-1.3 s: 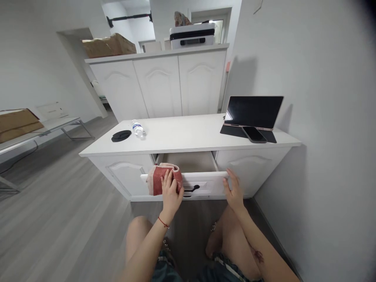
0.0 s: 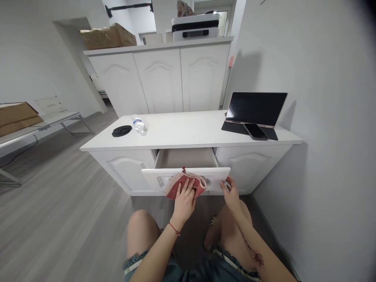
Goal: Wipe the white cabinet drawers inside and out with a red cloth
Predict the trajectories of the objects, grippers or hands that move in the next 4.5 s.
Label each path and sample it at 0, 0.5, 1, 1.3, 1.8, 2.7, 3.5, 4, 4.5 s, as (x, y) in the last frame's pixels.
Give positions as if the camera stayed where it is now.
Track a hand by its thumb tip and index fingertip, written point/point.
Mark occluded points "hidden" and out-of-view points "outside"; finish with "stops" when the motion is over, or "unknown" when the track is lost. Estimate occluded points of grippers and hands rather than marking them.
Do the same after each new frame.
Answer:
red patterned cloth: (186, 184) (192, 189) (197, 195) (207, 193) (217, 196) (155, 185) (163, 191) (180, 219) hidden
white drawer with black handle: (186, 171) (188, 175) (186, 174) (186, 174) (185, 174) (186, 173) (188, 174) (188, 169) (187, 160)
right hand: (221, 182)/(225, 176) (225, 184)/(229, 178) (222, 176)/(220, 168) (224, 174)/(220, 168) (224, 173)/(220, 168) (220, 175)/(219, 168) (187, 189)/(182, 186) (186, 181)/(183, 180) (186, 168)/(183, 168)

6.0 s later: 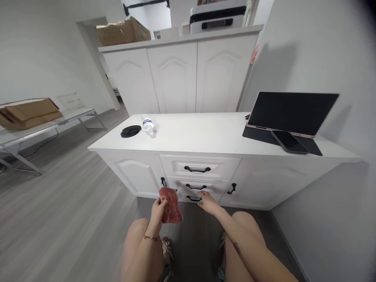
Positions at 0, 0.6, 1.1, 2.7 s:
red patterned cloth: (170, 205) (167, 208) (162, 204) (151, 203)
white drawer with black handle: (196, 186) (196, 187) (197, 191) (198, 212)
left hand: (168, 200)/(166, 201) (162, 200)/(162, 201) (161, 199)/(159, 201) (152, 201)/(150, 203)
right hand: (200, 204)/(197, 193) (199, 199)/(197, 188) (196, 208)/(195, 196) (196, 237)/(195, 237)

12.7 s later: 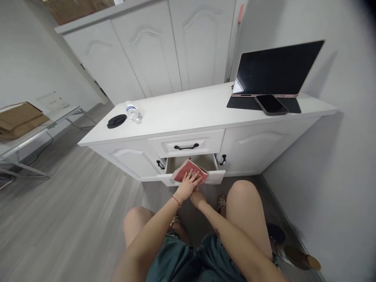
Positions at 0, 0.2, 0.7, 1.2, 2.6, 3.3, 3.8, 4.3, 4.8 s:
red patterned cloth: (190, 172) (179, 173) (165, 181) (173, 183) (211, 183) (187, 185) (173, 187) (181, 190) (190, 193)
left hand: (193, 185)/(203, 177) (181, 187)/(192, 179) (172, 195)/(175, 180) (182, 195)/(175, 181) (209, 184)/(206, 179) (179, 184)/(173, 182) (167, 186)/(163, 183) unknown
right hand: (190, 193)/(186, 179) (192, 197)/(189, 184) (193, 188)/(189, 183) (213, 176)/(210, 171) (213, 172)/(211, 172) (212, 172)/(212, 171) (212, 172)/(212, 171) (212, 172)/(211, 171) (201, 174)/(200, 172)

